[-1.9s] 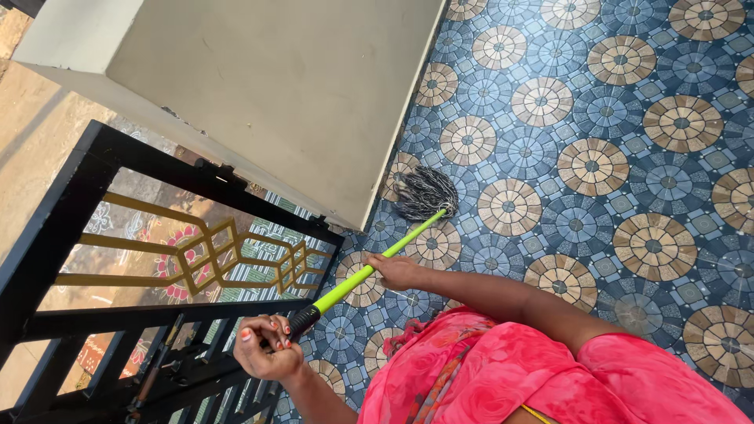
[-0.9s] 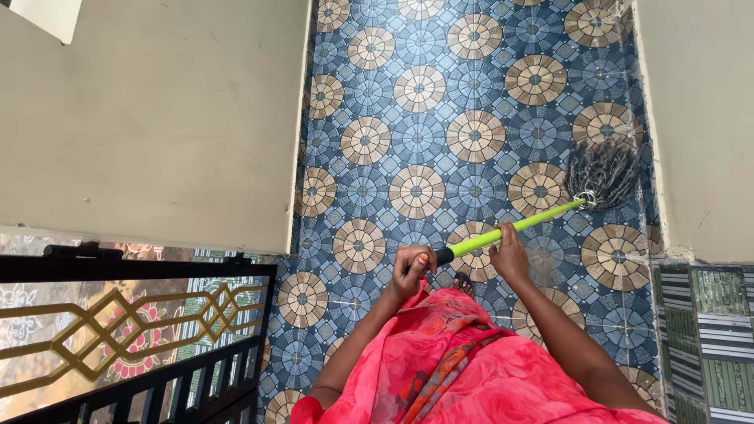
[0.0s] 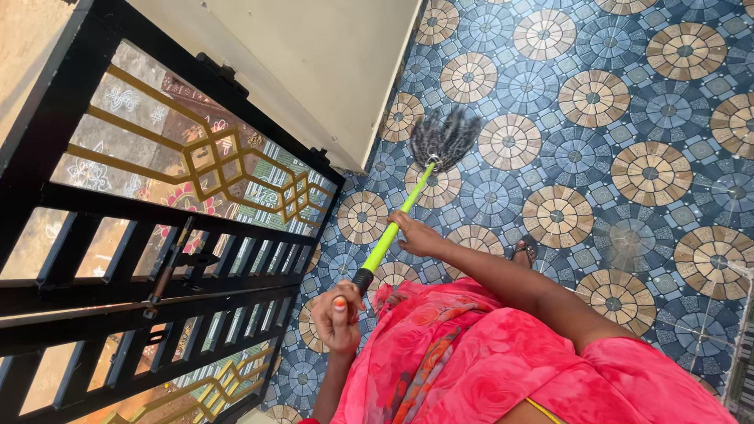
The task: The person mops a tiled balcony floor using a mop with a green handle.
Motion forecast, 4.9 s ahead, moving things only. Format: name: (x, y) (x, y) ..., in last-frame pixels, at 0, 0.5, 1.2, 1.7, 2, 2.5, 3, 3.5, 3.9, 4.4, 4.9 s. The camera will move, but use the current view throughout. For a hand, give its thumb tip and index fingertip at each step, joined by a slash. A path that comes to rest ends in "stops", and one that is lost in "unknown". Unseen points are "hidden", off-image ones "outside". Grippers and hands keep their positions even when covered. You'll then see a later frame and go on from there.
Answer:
string mop with green handle: (408, 205) (396, 244) (581, 226) (500, 188) (412, 191) (391, 227) (570, 114) (696, 170) (682, 95) outside outside
left hand: (337, 301)/(359, 307) (250, 318)/(278, 317) (474, 191)/(482, 216) (418, 253)/(423, 267) (360, 278)/(374, 284) (240, 299)/(271, 296) (484, 117)/(492, 138) (590, 98)/(583, 131) (594, 32)/(584, 69) outside outside
right hand: (401, 245)/(389, 223) (382, 264)/(381, 250) (527, 232)/(543, 217) (464, 220)/(472, 196) (404, 227)/(397, 204) (374, 254)/(374, 243) (531, 149)/(534, 127) (618, 182)/(638, 166) (606, 131)/(639, 105) (506, 46)/(509, 11) (431, 53)/(419, 42)

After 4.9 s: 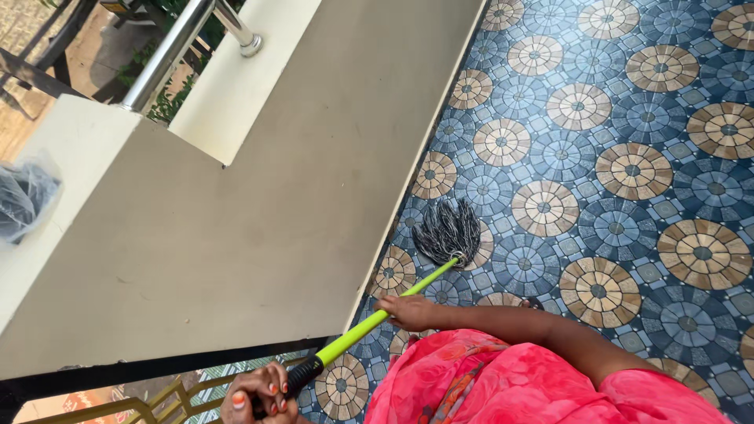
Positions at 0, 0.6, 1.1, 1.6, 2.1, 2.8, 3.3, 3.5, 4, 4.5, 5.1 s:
string mop with green handle: (403, 297) (447, 217) (543, 132) (630, 167) (583, 110) (445, 57) (507, 27) (545, 5) (671, 3) outside (541, 16)
left hand: (236, 388)/(268, 392) (336, 245)/(350, 252) (510, 176)/(507, 193) (514, 131)/(517, 153) (511, 87)/(508, 112) (408, 14)/(416, 44) outside/(487, 18) (501, 6)/(516, 22) outside/(583, 16) outside/(582, 16) (606, 16)/(606, 43)
right hand: (390, 322)/(379, 306) (488, 219)/(486, 207) (500, 168)/(510, 162) (568, 174)/(575, 168) (543, 141)/(550, 135) (428, 129)/(431, 123) (480, 93)/(481, 91) (513, 65)/(512, 62) (601, 60)/(610, 62) (583, 58)/(595, 57) (516, 90)/(522, 86)

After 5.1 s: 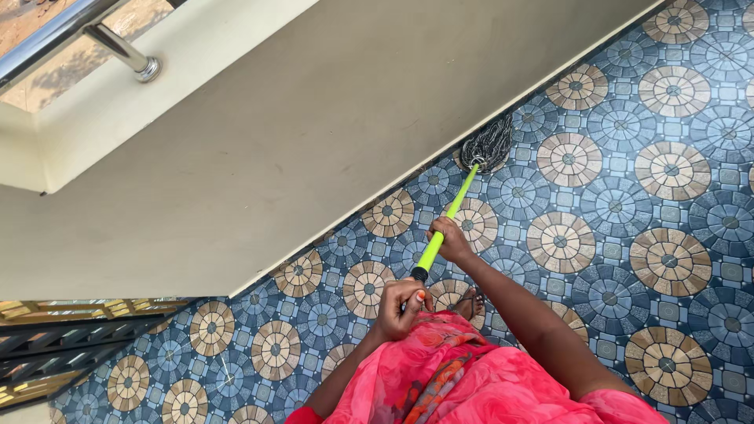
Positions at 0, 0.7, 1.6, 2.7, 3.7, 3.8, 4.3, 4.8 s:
string mop with green handle: (456, 203) (299, 396) (478, 348) (449, 407) (624, 378) (628, 393) (495, 405) outside
left hand: (422, 294)/(424, 307) outside (355, 420)/outside outside outside outside outside outside
right hand: (426, 234)/(433, 234) (297, 420)/(297, 411) (438, 350)/(437, 342) (418, 409)/(411, 397) (557, 356)/(563, 346) (557, 366)/(561, 361) (448, 404)/(449, 394) outside

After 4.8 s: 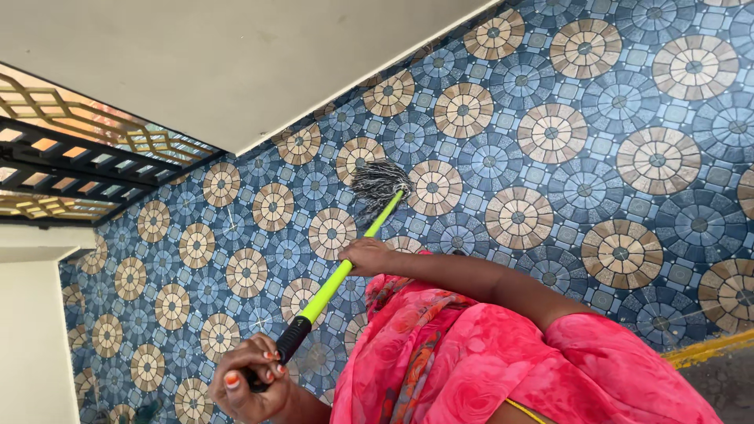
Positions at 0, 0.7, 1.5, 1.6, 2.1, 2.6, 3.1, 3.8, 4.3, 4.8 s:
string mop with green handle: (357, 250) (483, 267) (392, 367) (416, 352) (599, 269) (581, 251) (405, 320) (421, 406) (577, 359) (726, 351)
left hand: (227, 377)/(259, 363) (380, 375)/(400, 377) outside outside (522, 392)/(538, 392) outside outside (475, 365)/(469, 358) (633, 321)/(621, 316) outside
right hand: (346, 274)/(350, 264) (455, 282)/(456, 262) (398, 361)/(383, 351) (416, 354)/(403, 344) (539, 292)/(543, 260) (510, 304)/(523, 267) (420, 366)/(416, 349) outside outside outside

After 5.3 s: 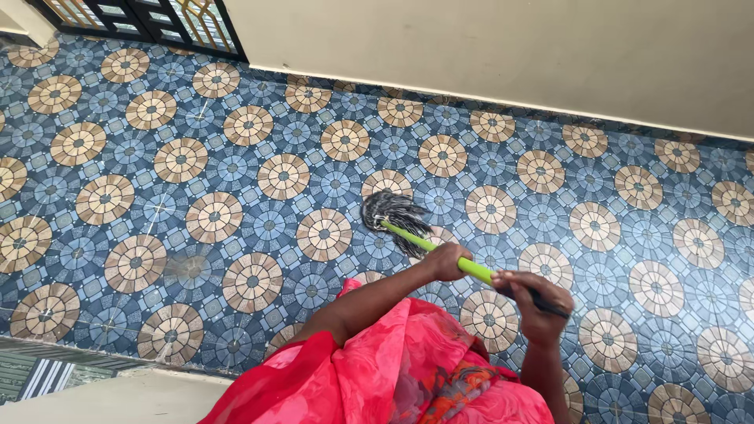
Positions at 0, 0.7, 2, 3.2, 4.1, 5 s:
string mop with green handle: (445, 254) (235, 278) (486, 210) (437, 221) (336, 248) (484, 248)
left hand: (470, 273)/(465, 268) (287, 278)/(281, 283) (447, 295)/(441, 262) (428, 321)/(423, 329) (367, 331)/(350, 324) (437, 304)/(425, 309)
right hand: (514, 280)/(509, 274) (300, 301)/(292, 300) (423, 264)/(427, 256) (395, 275)/(422, 244) (323, 288)/(317, 279) (425, 281)/(426, 260)

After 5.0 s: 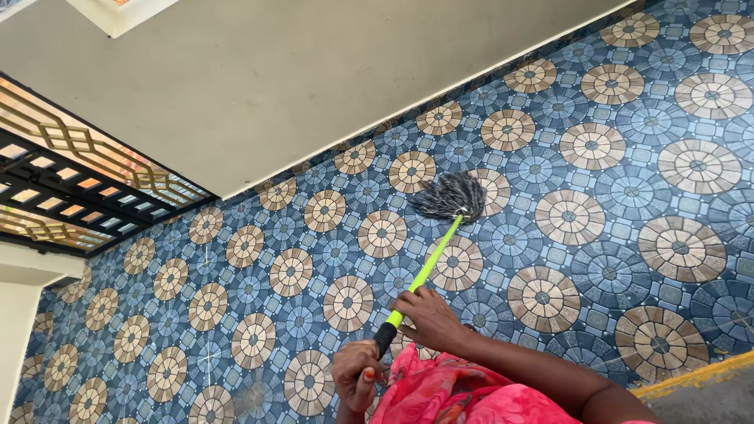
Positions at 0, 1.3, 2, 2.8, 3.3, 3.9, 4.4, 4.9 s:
string mop with green handle: (424, 273) (287, 330) (374, 258) (456, 272) (330, 294) (321, 342) (445, 245) (505, 293)
left hand: (371, 370)/(378, 374) outside (325, 313)/(338, 321) (396, 358)/(400, 370) (307, 390)/(322, 393) outside (373, 293)/(385, 307) (384, 336)/(394, 353)
right hand: (402, 328)/(392, 307) (294, 377)/(276, 365) (372, 295)/(358, 277) (422, 315)/(430, 294) (338, 351)/(325, 332) (302, 386)/(299, 373) (430, 278)/(422, 259) (449, 334)/(459, 298)

